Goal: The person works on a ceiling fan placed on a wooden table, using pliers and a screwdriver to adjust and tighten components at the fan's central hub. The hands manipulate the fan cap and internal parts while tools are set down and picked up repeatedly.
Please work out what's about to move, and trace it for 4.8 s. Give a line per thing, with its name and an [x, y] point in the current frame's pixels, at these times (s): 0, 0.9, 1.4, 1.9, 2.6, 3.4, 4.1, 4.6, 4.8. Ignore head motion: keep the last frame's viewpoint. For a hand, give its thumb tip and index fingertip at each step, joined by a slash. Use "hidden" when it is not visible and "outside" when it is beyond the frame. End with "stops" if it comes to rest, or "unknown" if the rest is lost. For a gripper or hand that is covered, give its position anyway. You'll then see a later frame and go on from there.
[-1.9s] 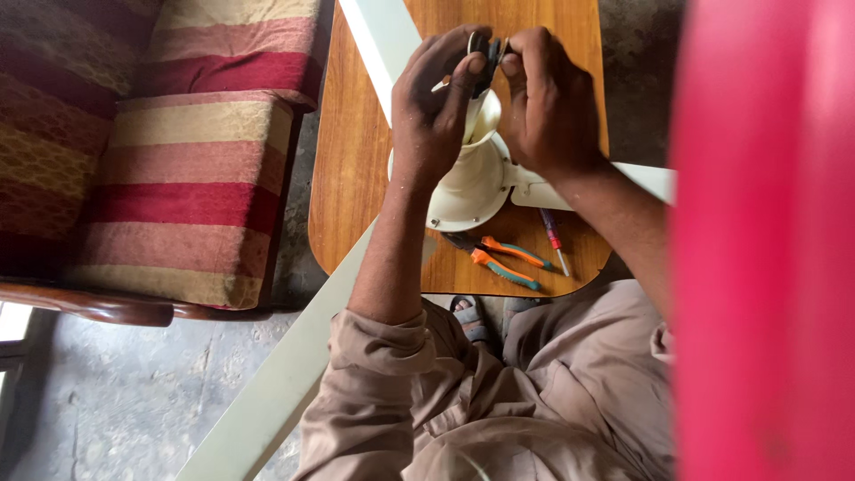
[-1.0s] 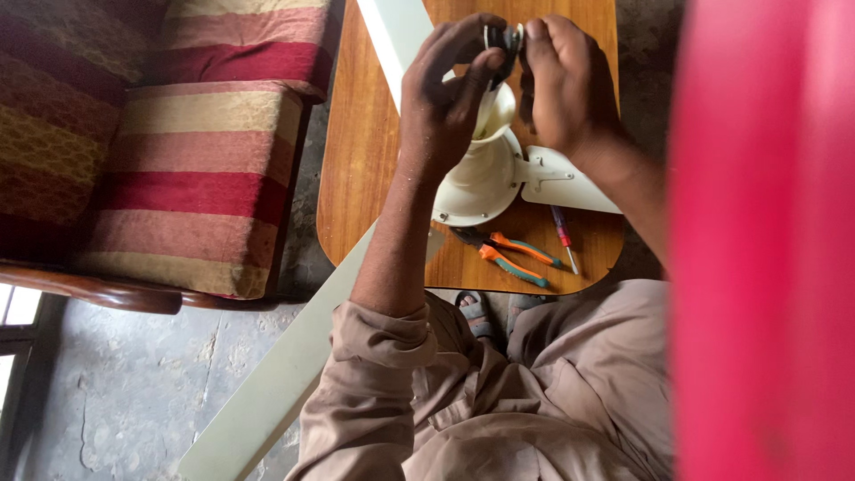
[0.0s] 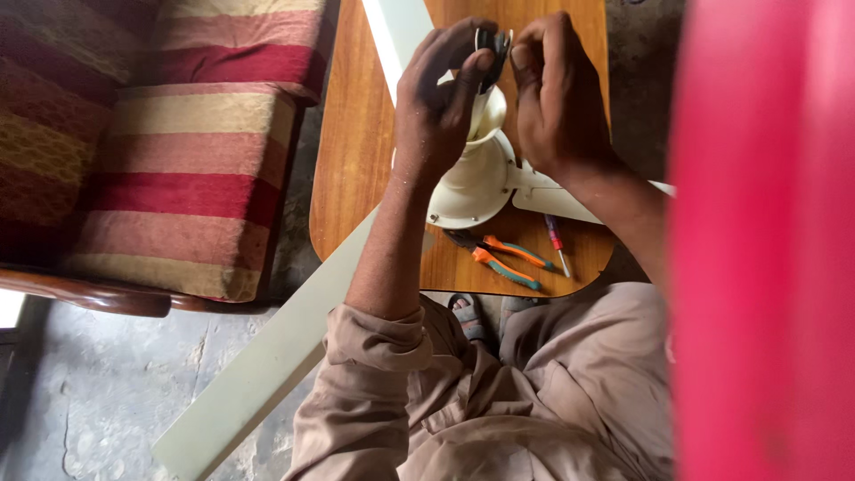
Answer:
left hand: [489, 54]/[488, 21] [484, 56]/[479, 60] [485, 39]/[486, 18] [489, 49]/[490, 18] [485, 45]/[486, 15] [488, 46]/[487, 12] [483, 44]/[482, 14] stops
right hand: [527, 40]/[527, 51] [547, 25]/[533, 58] [520, 33]/[518, 42] [533, 22]/[525, 76] [526, 5]/[519, 65] [530, 46]/[525, 47] [517, 21]/[511, 50] [514, 27]/[516, 51] [524, 20]/[519, 53]

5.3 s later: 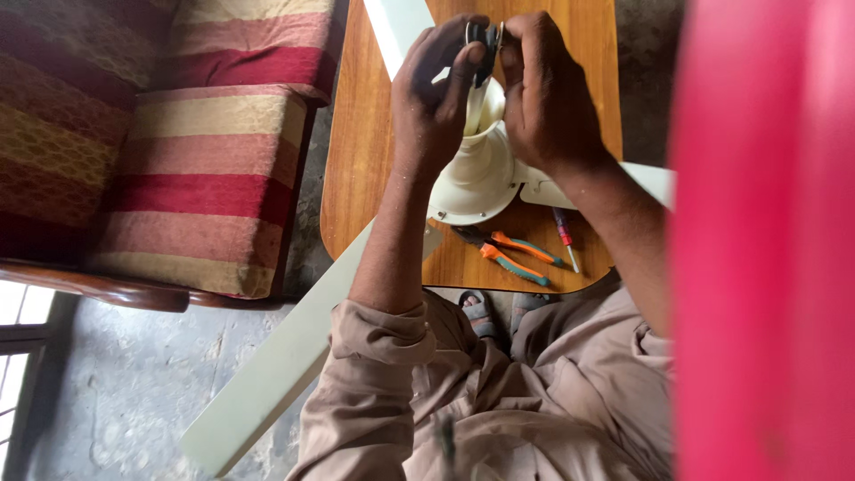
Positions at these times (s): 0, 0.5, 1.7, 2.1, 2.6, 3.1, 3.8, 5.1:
white three-blade ceiling fan: [469, 168] [470, 167] [474, 170] [476, 171] [467, 168] [459, 166] [464, 163] [481, 152]
left hand: [478, 50]/[476, 19] [476, 46]/[476, 17] [478, 51]/[474, 22] [479, 47]/[475, 20] [477, 47]/[473, 15] [453, 20]/[477, 12] [480, 48]/[481, 12] [444, 36]/[442, 38]
right hand: [516, 53]/[513, 48] [523, 44]/[517, 55] [509, 30]/[504, 57] [509, 39]/[511, 55] [469, 75]/[512, 41] [475, 60]/[509, 35] [478, 65]/[499, 24] [587, 189]/[591, 184]

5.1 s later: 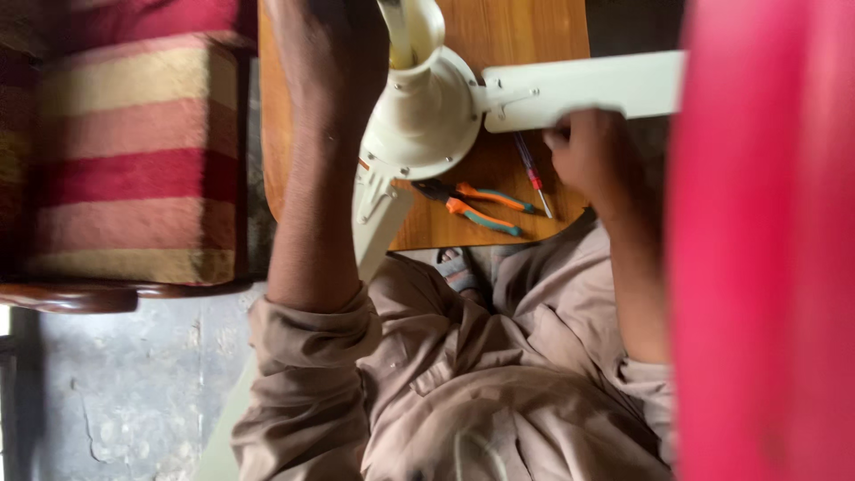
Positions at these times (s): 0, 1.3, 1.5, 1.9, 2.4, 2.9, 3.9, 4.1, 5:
white three-blade ceiling fan: [415, 107] [417, 116] [420, 110] [412, 120] [413, 119] [407, 120] [411, 123] [413, 121] [407, 125]
small metal nut: hidden hidden hidden hidden [463, 90] outside outside outside outside
right hand: [543, 133]/[547, 127] [554, 153]/[550, 148] [542, 165]/[540, 157] [540, 159]/[538, 158] [462, 102]/[476, 88] outside outside outside outside

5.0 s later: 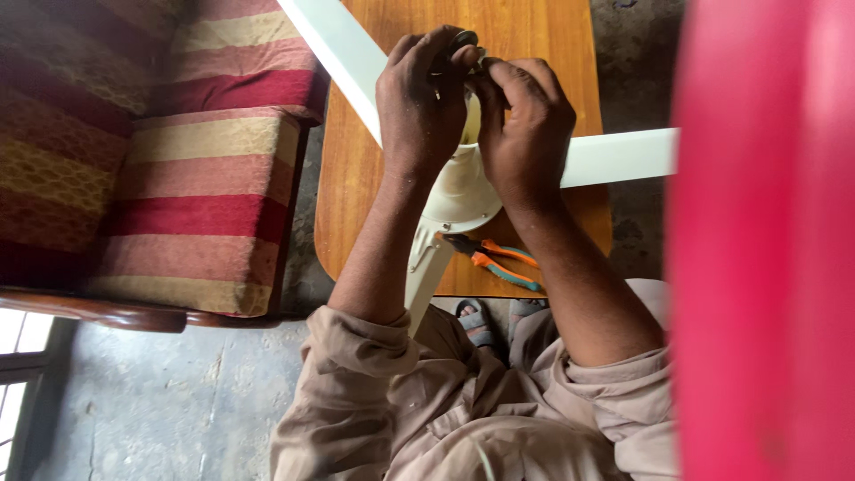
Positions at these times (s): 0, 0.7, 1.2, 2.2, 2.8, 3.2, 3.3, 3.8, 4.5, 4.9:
left hand: [466, 51]/[455, 31] [471, 53]/[454, 30] [481, 49]/[462, 29] [471, 51]/[457, 32] [441, 69]/[450, 39] [464, 108]/[443, 45] [465, 104]/[445, 44] [460, 110]/[438, 52] [466, 48]/[468, 26] [452, 68]/[451, 74]
right hand: [487, 76]/[491, 65] [486, 57]/[476, 95] [517, 67]/[484, 98] [473, 101]/[508, 49] [459, 76]/[485, 33] [446, 85]/[481, 34] [447, 84]/[480, 34] [445, 91]/[458, 32] [454, 120]/[482, 45] [557, 216]/[566, 210]

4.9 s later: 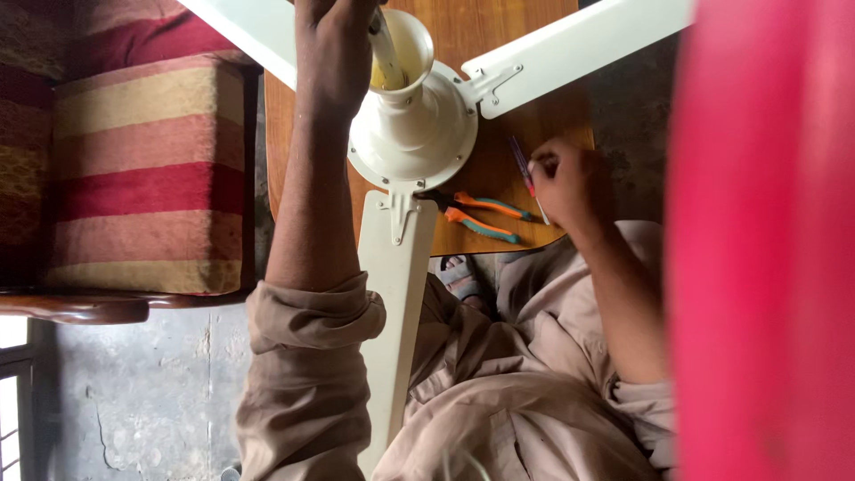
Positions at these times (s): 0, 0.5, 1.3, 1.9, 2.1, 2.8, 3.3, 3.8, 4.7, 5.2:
white three-blade ceiling fan: [413, 123] [395, 123] [400, 121] [411, 118] [412, 120] [417, 116] [425, 116] [430, 118] stops
purple and red screwdriver: [528, 178] [526, 156] [412, 93] [393, 82] [387, 82] [379, 93] [378, 71] [373, 68] [361, 109] [359, 105]
right hand: [529, 158]/[538, 150] [511, 160]/[530, 136] [402, 117]/[431, 102] [376, 122]/[390, 87] [366, 115]/[383, 89] [382, 74]/[371, 99] [368, 78]/[362, 102] [358, 78]/[353, 98] [379, 65]/[342, 94] [367, 76]/[349, 96]

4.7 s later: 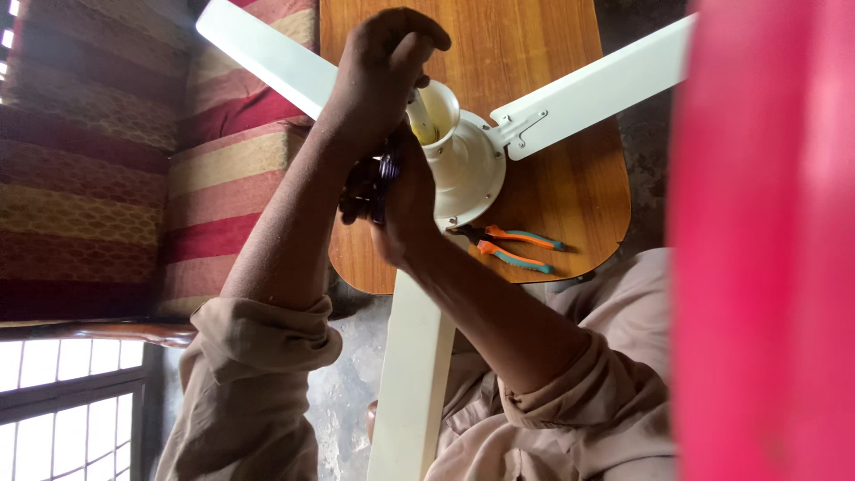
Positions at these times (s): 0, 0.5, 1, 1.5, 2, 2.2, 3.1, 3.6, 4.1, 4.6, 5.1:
purple and red screwdriver: [386, 166] [385, 162] [389, 162] [406, 153] [427, 142] [436, 142] [429, 149] [426, 148] [429, 125] [421, 120] [413, 116]
left hand: [422, 41]/[443, 44] [433, 40]/[453, 39] [445, 39]/[453, 16] [447, 19]/[455, 17] outside/[448, 43] [399, 46]/[452, 62] [482, 101]/[448, 96] [486, 95]/[444, 103] [451, 70]/[434, 80] [412, 138]/[411, 129] [394, 143]/[406, 124]
right hand: [400, 128]/[369, 155] [392, 137]/[377, 155] [384, 139]/[385, 139] [412, 123]/[399, 146] [438, 102]/[422, 152] [446, 101]/[424, 152] [441, 114]/[415, 151] [439, 112]/[413, 154] [400, 115]/[413, 159] [390, 102]/[386, 138] [364, 107]/[374, 123]

